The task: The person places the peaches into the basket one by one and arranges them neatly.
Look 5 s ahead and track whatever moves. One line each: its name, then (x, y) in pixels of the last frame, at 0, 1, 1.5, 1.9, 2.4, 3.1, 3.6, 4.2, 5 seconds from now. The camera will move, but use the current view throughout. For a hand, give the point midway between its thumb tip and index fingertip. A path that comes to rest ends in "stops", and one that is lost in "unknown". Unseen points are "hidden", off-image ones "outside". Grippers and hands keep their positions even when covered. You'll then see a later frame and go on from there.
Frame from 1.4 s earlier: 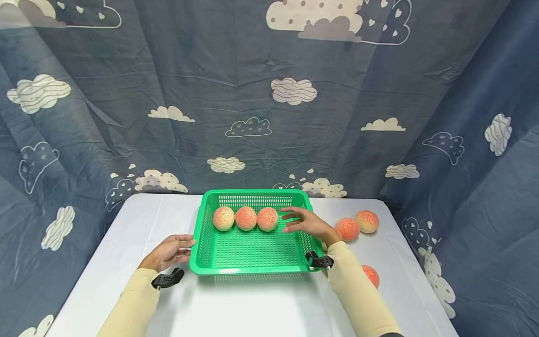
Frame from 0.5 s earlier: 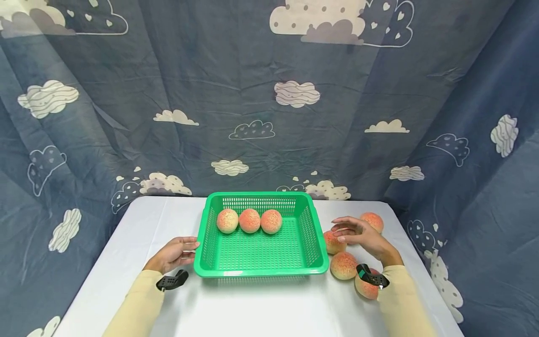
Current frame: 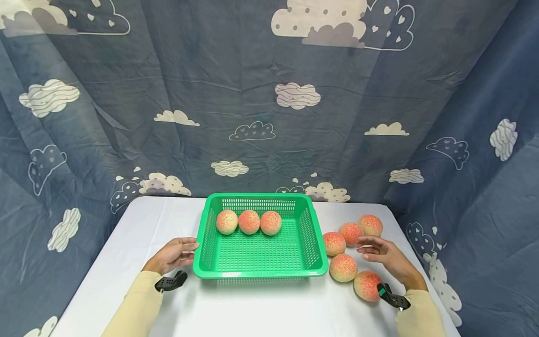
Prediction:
pink and yellow peach: (367, 286) (368, 285) (368, 286) (371, 281) (374, 273) (359, 250) (339, 233) (309, 218) (263, 216)
right hand: (365, 246) (370, 275) (370, 277) (374, 272) (377, 262) (364, 239) (343, 223) (313, 209) (267, 207)

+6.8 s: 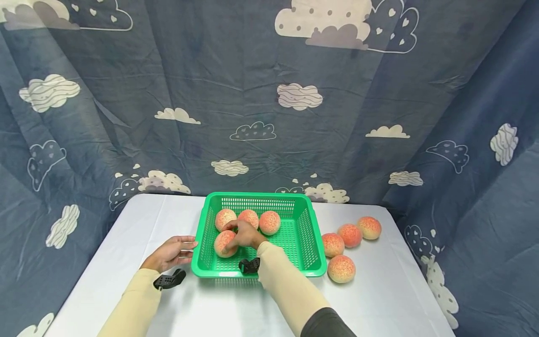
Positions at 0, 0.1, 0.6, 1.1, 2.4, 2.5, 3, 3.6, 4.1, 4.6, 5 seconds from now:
right hand: (231, 240) (230, 241) (229, 240) (231, 237) (281, 228) (289, 226) (315, 231) (344, 242) (345, 253) (346, 263) (344, 265)

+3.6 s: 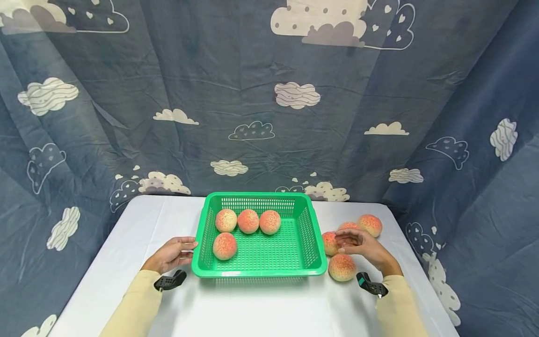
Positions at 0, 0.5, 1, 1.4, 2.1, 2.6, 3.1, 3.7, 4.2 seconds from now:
pink and yellow peach: (342, 268) (342, 268) (343, 269) (342, 268) (346, 265) (350, 255) (344, 239) (320, 227) (295, 221)
right hand: (344, 241) (344, 252) (346, 261) (344, 263) (348, 258) (353, 248) (346, 233) (323, 222) (298, 218)

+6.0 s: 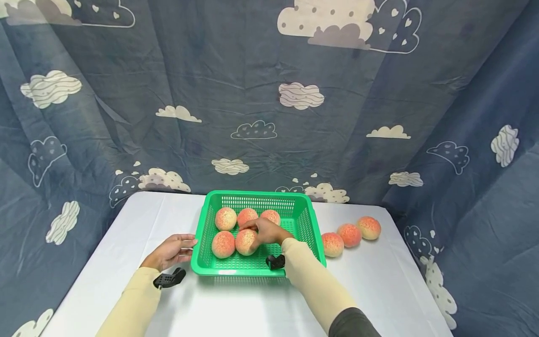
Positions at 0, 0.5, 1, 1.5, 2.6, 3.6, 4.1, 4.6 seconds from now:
right hand: (253, 239) (252, 239) (256, 235) (269, 231) (306, 231) (340, 232) (333, 238) (331, 243)

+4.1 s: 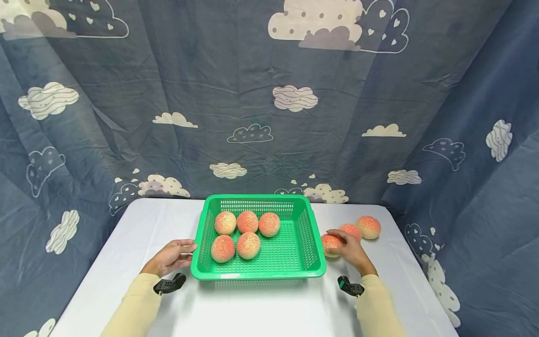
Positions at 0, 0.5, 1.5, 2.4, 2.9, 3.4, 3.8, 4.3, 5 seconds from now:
pink and yellow peach: (332, 245) (331, 248) (334, 245) (338, 238) (330, 231) (311, 226) (297, 227) (281, 233) (272, 242)
right hand: (333, 238) (331, 244) (337, 237) (342, 229) (333, 225) (315, 221) (300, 224) (286, 231) (279, 241)

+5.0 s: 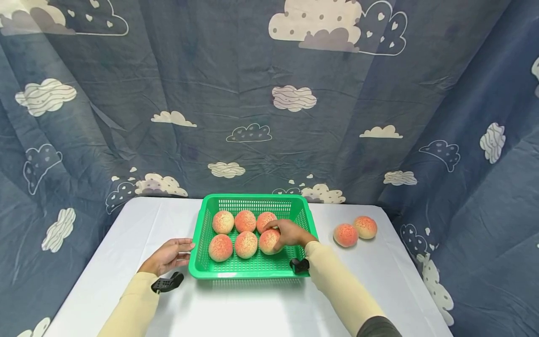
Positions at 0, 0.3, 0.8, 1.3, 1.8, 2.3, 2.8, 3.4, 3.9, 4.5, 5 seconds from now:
right hand: (277, 241) (276, 243) (276, 242) (278, 240) (284, 234) (296, 233) (315, 226) (344, 220) (355, 223) (349, 229) (347, 231)

